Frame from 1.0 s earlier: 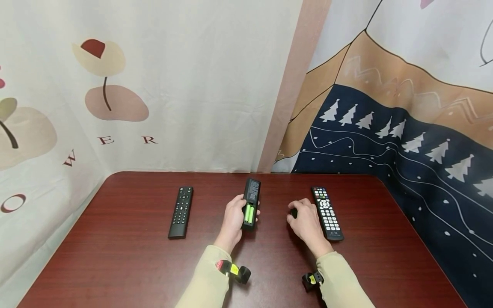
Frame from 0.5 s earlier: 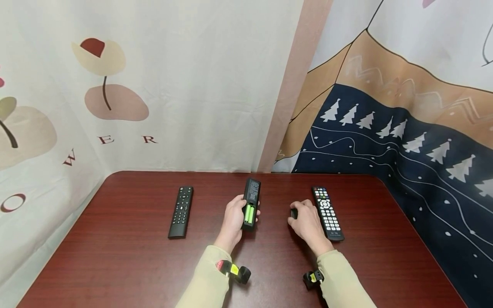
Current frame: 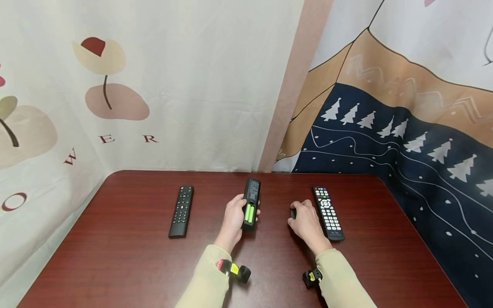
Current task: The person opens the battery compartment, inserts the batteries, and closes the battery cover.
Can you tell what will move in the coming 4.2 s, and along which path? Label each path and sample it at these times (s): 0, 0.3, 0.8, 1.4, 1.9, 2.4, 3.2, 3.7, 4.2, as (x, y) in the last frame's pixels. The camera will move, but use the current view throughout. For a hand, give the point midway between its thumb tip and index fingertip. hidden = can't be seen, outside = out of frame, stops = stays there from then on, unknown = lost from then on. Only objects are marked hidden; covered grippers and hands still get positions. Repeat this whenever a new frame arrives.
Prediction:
black battery cover: (293, 213) (294, 212) (292, 211) (289, 209) (284, 208) (279, 207) (267, 207) (262, 208) (260, 208)
right hand: (284, 214) (284, 214) (282, 211) (277, 207) (274, 206) (270, 206) (258, 207) (254, 208) (250, 208)

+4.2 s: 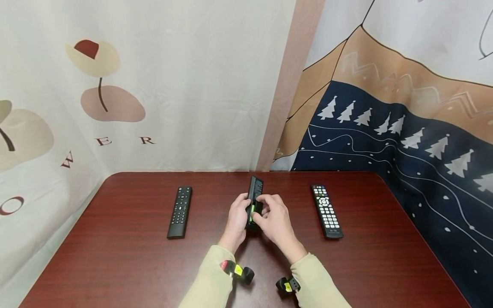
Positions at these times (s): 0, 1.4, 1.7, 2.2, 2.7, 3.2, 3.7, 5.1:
black remote with green batteries: (253, 204) (253, 204) (252, 203) (252, 204) (247, 203) (239, 202) (225, 199) (182, 195)
black battery cover: (257, 208) (253, 211) (252, 213) (251, 213) (246, 214) (238, 212) (225, 210) (181, 206)
left hand: (246, 198) (246, 199) (246, 200) (245, 200) (239, 199) (231, 197) (217, 194) (173, 192)
right hand: (248, 207) (245, 209) (244, 209) (243, 210) (246, 212) (252, 211) (257, 210) (263, 207)

